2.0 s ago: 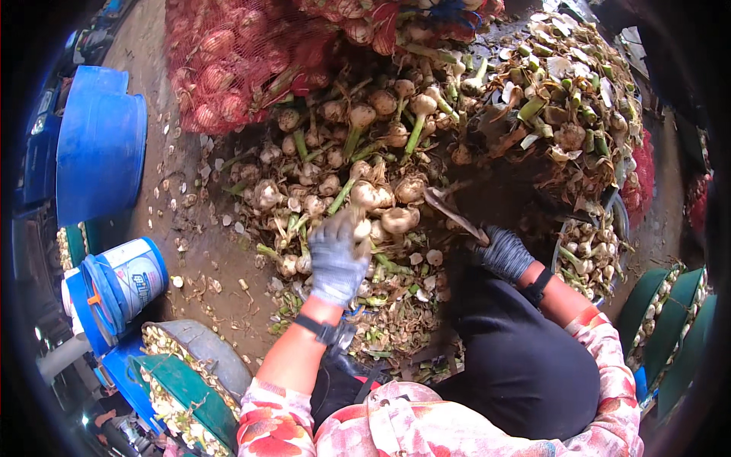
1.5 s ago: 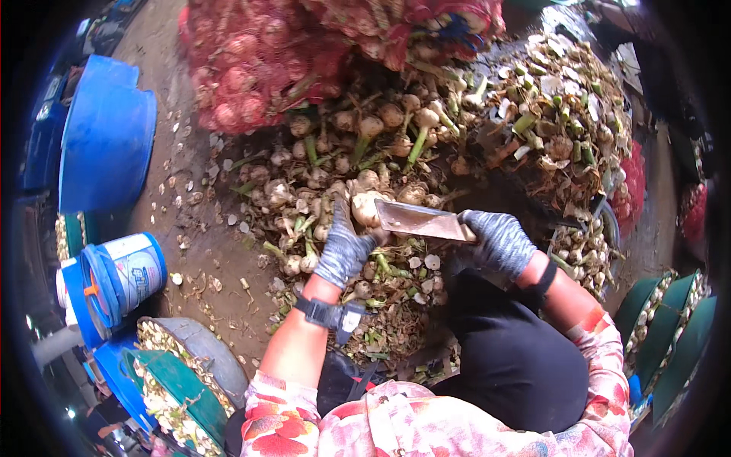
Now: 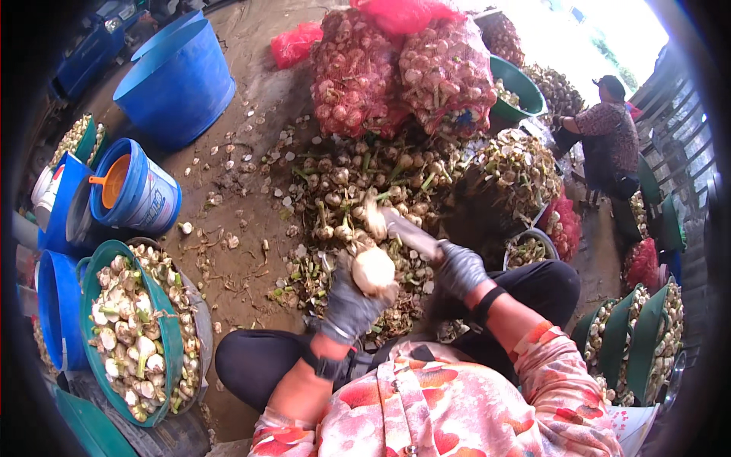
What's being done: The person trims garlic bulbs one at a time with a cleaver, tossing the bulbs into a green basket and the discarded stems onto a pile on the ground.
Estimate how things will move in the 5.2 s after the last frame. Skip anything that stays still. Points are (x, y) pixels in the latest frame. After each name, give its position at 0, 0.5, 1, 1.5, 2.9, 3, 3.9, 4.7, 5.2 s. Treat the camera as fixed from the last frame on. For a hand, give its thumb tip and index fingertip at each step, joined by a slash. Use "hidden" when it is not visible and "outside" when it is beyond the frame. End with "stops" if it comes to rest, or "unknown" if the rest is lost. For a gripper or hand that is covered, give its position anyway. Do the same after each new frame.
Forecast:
cleaver: (411, 235) (407, 211) (370, 255) (397, 268) (387, 235) (382, 237) (409, 220) (369, 279) (407, 224)
garlic bulb: (373, 270) (385, 262) (369, 260) (352, 259) (104, 257) stops
garlic bulb: hidden hidden hidden hidden (342, 242) (346, 249) (380, 249) (366, 264) (324, 260)
left hand: (393, 296)/(378, 259) (353, 248)/(369, 232) (385, 268)/(368, 248) (356, 276)/(348, 258) (338, 230)/(340, 231) (339, 231)/(344, 233) (401, 263)/(380, 230) (374, 290)/(367, 270) (332, 264)/(306, 246)
right hand: (439, 258)/(442, 257) (390, 266)/(391, 242) (405, 274)/(407, 258) (418, 271)/(421, 266) (414, 257)/(421, 251) (411, 259)/(416, 251) (402, 240)/(402, 256) (414, 279)/(414, 274) (428, 248)/(431, 244)

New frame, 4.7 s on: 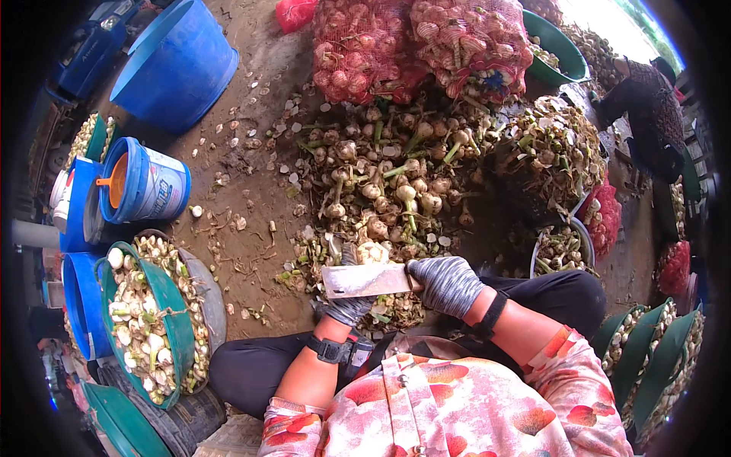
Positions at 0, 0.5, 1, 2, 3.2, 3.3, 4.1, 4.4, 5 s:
cleaver: (368, 280) (421, 209) (410, 199) (376, 237) (374, 290) (372, 293) (404, 214) (435, 185) (416, 203)
garlic bulb: (372, 254) (313, 261) hidden hidden hidden hidden hidden hidden hidden
garlic bulb: hidden hidden hidden (363, 244) (375, 258) (373, 259) (277, 255) hidden hidden
left hand: (380, 284)/(373, 260) (323, 266)/(295, 246) (243, 202)/(247, 197) (367, 244)/(365, 225) (376, 286)/(375, 264) (371, 287)/(369, 266) (277, 268)/(282, 251) (114, 290)/(119, 262) (376, 244)/(356, 220)
right hand: (419, 283)/(420, 276) (444, 239)/(448, 233) (422, 237)/(430, 231) (413, 254)/(417, 245) (431, 292)/(432, 284) (429, 292)/(428, 285) (437, 239)/(437, 229) (442, 230)/(443, 219) (434, 246)/(439, 232)

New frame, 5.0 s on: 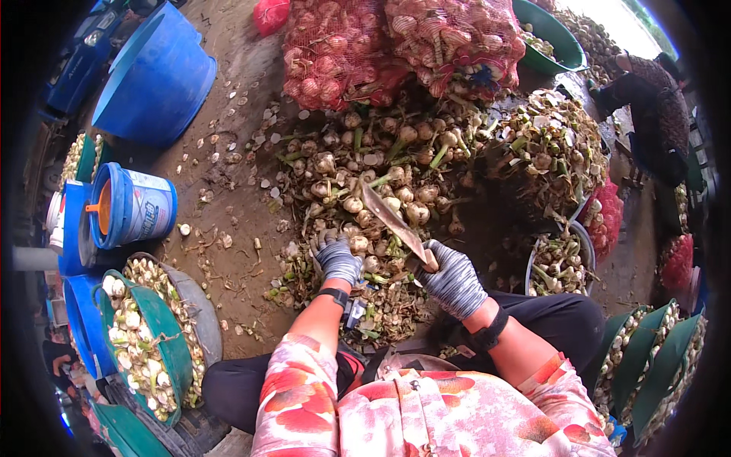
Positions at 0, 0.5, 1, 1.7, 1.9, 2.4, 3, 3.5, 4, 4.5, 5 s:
cleaver: (395, 223) (341, 297) (348, 314) (366, 246) (383, 243) (357, 284) (398, 224) (385, 235) (343, 304) (366, 309) (377, 239)
garlic bulb: (331, 236) (345, 267) (347, 286) (361, 301) (366, 295) hidden hidden hidden hidden hidden hidden
garlic bulb: hidden hidden hidden hidden hidden hidden hidden (374, 271) (352, 275) (358, 289) (367, 298)
left hand: (362, 257)/(340, 233) (352, 300)/(349, 276) (358, 316)/(354, 296) (383, 314)/(348, 273) (338, 298)/(343, 271) (357, 292)/(353, 275) (231, 259)/(230, 245) (380, 286)/(370, 265) (359, 304)/(357, 282) (373, 312)/(370, 289) (368, 307)/(345, 266)
right hand: (416, 269)/(422, 252) (398, 302)/(397, 293) (399, 314)/(396, 306) (369, 302)/(383, 305) (369, 307)/(376, 285) (404, 303)/(406, 289) (413, 265)/(422, 261) (407, 275)/(418, 268) (394, 313)/(395, 304) (404, 307)/(401, 296) (373, 293)/(380, 298)

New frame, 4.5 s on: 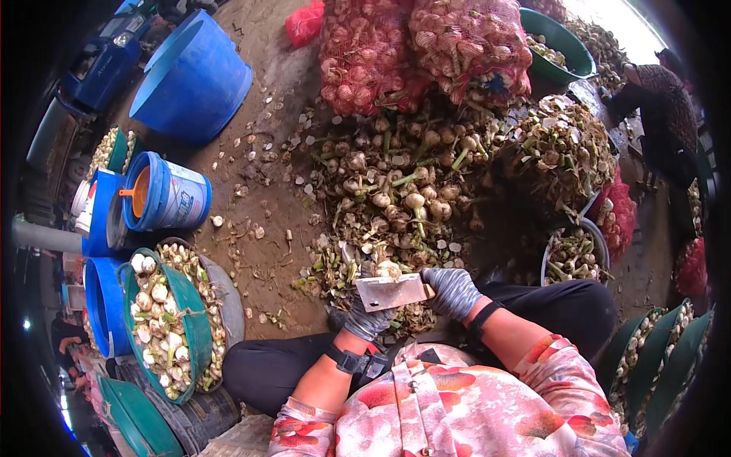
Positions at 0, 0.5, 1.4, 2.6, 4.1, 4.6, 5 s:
cleaver: (393, 291) (408, 217) (422, 223) (393, 239) (374, 289) (431, 231) (420, 261)
garlic bulb: (387, 271) (396, 272) (236, 275) hidden hidden hidden hidden
garlic bulb: (415, 200) (415, 200) (415, 200) (415, 200) (376, 263) (376, 274) (393, 273)
left hand: (400, 293)/(398, 272) (397, 279)/(378, 245) (207, 270)/(217, 258) (409, 273)/(411, 250) (384, 295)/(381, 272) (400, 289)/(376, 261) (369, 260)/(393, 254)
right hand: (428, 291)/(426, 282) (403, 264)/(408, 273) (440, 262)/(446, 256) (418, 270)/(425, 268) (424, 298)/(423, 290) (444, 259)/(452, 252) (397, 281)/(401, 265)

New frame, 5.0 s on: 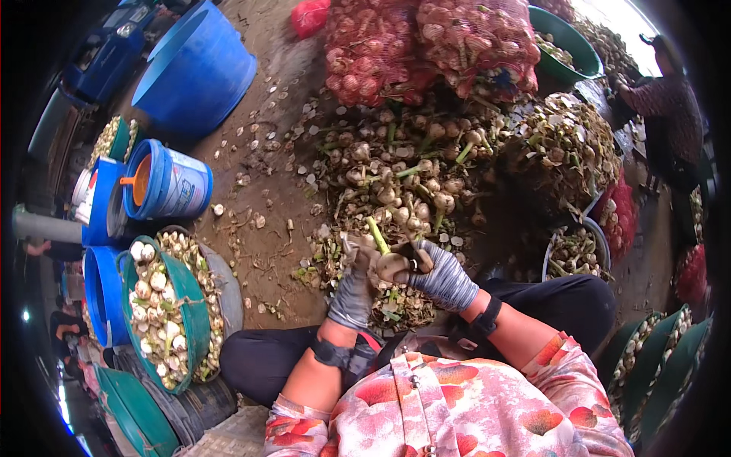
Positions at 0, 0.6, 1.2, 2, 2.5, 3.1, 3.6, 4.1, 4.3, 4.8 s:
cleaver: (418, 254) (410, 238) (465, 169) (391, 240) (391, 276) (405, 235) (396, 256) (447, 197) (439, 202) (392, 233)
garlic bulb: (391, 266) (276, 283) hidden hidden hidden hidden hidden hidden hidden hidden
garlic bulb: hidden hidden hidden (388, 235) (387, 257) (363, 253) (322, 264) hidden hidden hidden
left hand: (367, 253)/(391, 247) (281, 273)/(277, 265) (402, 224)/(407, 212) (392, 257)/(393, 237) (393, 280)/(396, 259) (373, 258)/(356, 242) (313, 261)/(316, 246) (357, 208)/(352, 201) (379, 229)/(370, 217) (388, 256)/(389, 237)
right hand: (394, 275)/(399, 258) (430, 265)/(440, 260) (452, 211)/(454, 217) (430, 263)/(436, 251) (434, 280)/(433, 275) (420, 269)/(433, 261) (402, 292)/(416, 287) (437, 238)/(443, 244) (430, 243)/(441, 244) (427, 262)/(429, 252)

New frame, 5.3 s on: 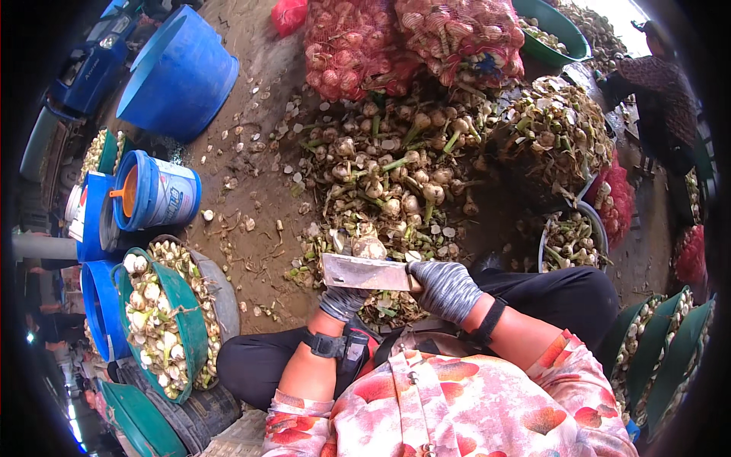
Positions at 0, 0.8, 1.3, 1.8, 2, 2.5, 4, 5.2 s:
cleaver: (368, 273) (409, 205) (376, 262) (425, 194) (441, 179) (434, 177) (436, 197) (403, 214)
garlic bulb: (369, 249) (391, 262) hidden hidden hidden hidden hidden hidden
garlic bulb: hidden hidden hidden hidden hidden hidden (386, 245) (365, 265)
left hand: (376, 282)/(376, 258) (398, 274)/(385, 239) (382, 274)/(381, 255) (144, 300)/(148, 275) (324, 210)/(327, 202) (405, 257)/(404, 238) (357, 256)/(367, 239) (395, 283)/(370, 243)
right hand: (416, 286)/(416, 277) (398, 260)/(400, 253) (407, 288)/(417, 268) (427, 236)/(436, 235) (435, 222)/(441, 225) (430, 218)/(438, 220) (421, 238)/(423, 251) (438, 247)/(440, 237)

